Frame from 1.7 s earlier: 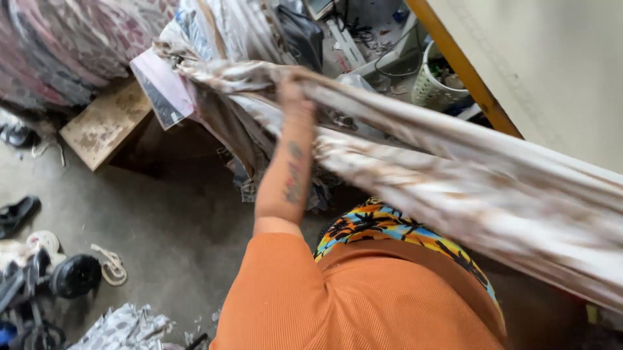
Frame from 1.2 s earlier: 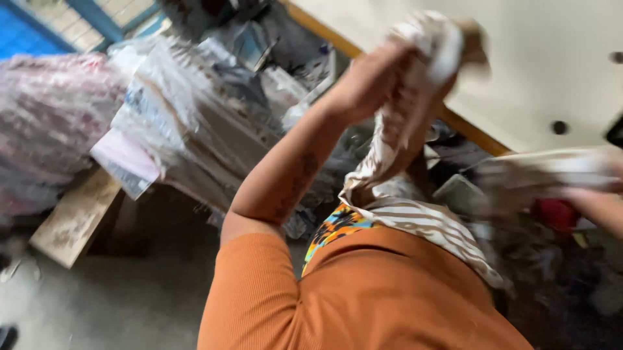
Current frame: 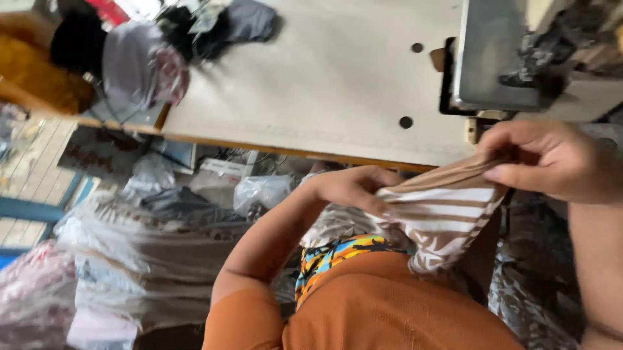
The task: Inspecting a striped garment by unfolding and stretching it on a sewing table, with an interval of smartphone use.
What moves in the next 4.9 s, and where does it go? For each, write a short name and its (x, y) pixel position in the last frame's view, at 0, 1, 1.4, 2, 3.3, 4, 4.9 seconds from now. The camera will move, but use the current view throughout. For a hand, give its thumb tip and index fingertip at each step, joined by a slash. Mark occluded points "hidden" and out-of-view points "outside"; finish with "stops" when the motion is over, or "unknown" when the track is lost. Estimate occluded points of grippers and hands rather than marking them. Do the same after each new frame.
brown and white floral striped garment: (433, 214) (443, 101) (454, 97) (454, 128) (451, 128) (454, 116) (445, 125)
left hand: (387, 216)/(397, 213) outside outside (407, 160)/(418, 164) (409, 95)/(424, 80) (440, 116)/(447, 120) (418, 83)/(412, 84)
right hand: (491, 174)/(478, 167) (523, 136)/(526, 157) (514, 139)/(520, 158) (480, 180)/(472, 187) (471, 242)/(455, 233) (469, 236)/(453, 238) (461, 239)/(447, 232)

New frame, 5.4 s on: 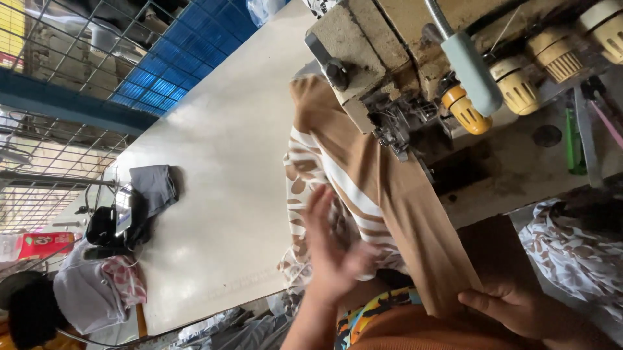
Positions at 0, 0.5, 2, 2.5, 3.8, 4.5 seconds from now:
brown and white floral striped garment: (365, 190) (366, 202) (363, 200) (364, 197) (374, 202) (363, 201)
left hand: (353, 227)/(332, 197) (293, 210)/(279, 196) (302, 222)/(295, 210) (362, 229)/(350, 234) (353, 231)/(335, 198) (372, 234)/(350, 221)
right hand: (464, 297)/(445, 294) (467, 297)/(463, 308) (467, 297)/(447, 291) (467, 296)/(448, 291) (475, 297)/(458, 274) (461, 292)/(451, 302)

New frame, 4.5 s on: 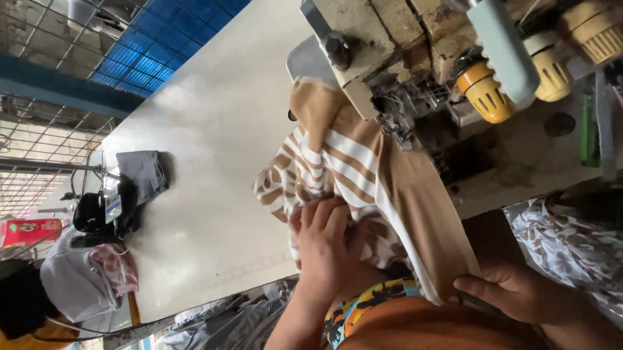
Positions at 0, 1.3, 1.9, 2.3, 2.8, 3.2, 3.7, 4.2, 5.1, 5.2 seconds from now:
left hand: (370, 225)/(347, 211) (382, 226)/(345, 208) (382, 237)/(322, 191) (308, 203)/(292, 196) (363, 224)/(348, 207) (265, 187)/(254, 183) (305, 219)/(308, 212) (368, 222)/(350, 222) (353, 221)/(343, 206) (320, 201)/(312, 202)
right hand: (458, 283)/(448, 293) (461, 282)/(446, 285) (456, 285)/(448, 295) (462, 282)/(454, 296) (464, 281)/(448, 292) (466, 284)/(456, 299) (463, 289)/(451, 301) (459, 286)/(450, 298) (465, 283)/(452, 282) (464, 279)/(452, 272)

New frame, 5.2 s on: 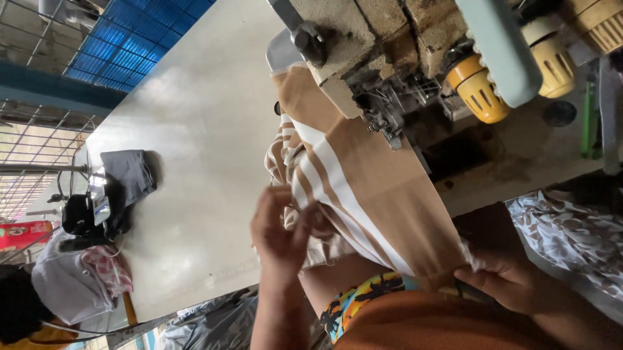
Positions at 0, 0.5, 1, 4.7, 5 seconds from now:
brown and white floral striped garment: (360, 185) (345, 162) (323, 197) hidden hidden
left hand: (309, 202)/(301, 203) (420, 236)/(364, 172) (335, 173)/(280, 121) outside outside
right hand: (460, 274)/(447, 267) (466, 249)/(455, 242) (412, 243)/(411, 192) (402, 232)/(392, 225) (332, 338)/(313, 317)

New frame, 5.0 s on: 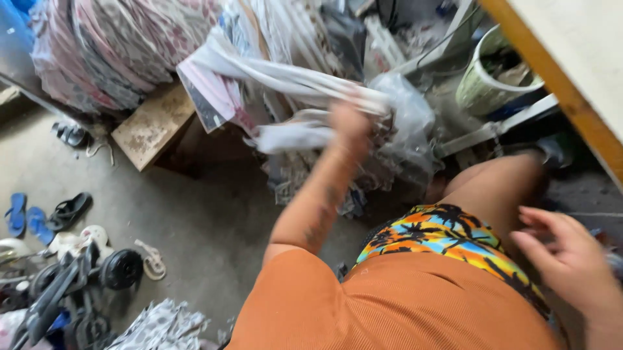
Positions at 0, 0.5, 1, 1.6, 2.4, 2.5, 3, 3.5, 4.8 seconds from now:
brown and white floral striped garment: (292, 92) (564, 185) (488, 220) outside outside outside outside outside outside
left hand: (362, 110)/(363, 103) (416, 96)/(430, 100) (383, 74)/(400, 69) outside outside outside outside outside outside

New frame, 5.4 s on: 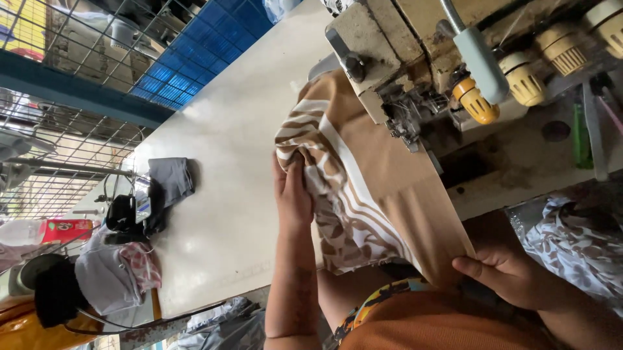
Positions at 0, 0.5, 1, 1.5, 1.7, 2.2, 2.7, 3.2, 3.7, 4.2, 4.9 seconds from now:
brown and white floral striped garment: (370, 185) (383, 193) (397, 193) (387, 197) (382, 201) (392, 190) (391, 190) (378, 190) (390, 192) (382, 183) (372, 189)
left hand: (299, 161)/(291, 143) (334, 230)/(326, 210) (350, 220)/(338, 204) (324, 198)/(322, 197) (304, 181)/(302, 180) (353, 215)/(346, 220) (399, 231)/(365, 188) (326, 194)/(327, 190) (355, 220)/(345, 208) (389, 225)/(364, 205) (305, 183)/(295, 175)
right hand: (457, 263)/(434, 261) (467, 264)/(447, 258) (463, 267)/(446, 265) (466, 266)/(447, 257) (465, 265)/(442, 253) (470, 265)/(448, 253) (462, 272)/(440, 260) (466, 271)/(446, 263) (466, 276)/(448, 268) (465, 276)/(448, 271) (467, 271)/(447, 267)

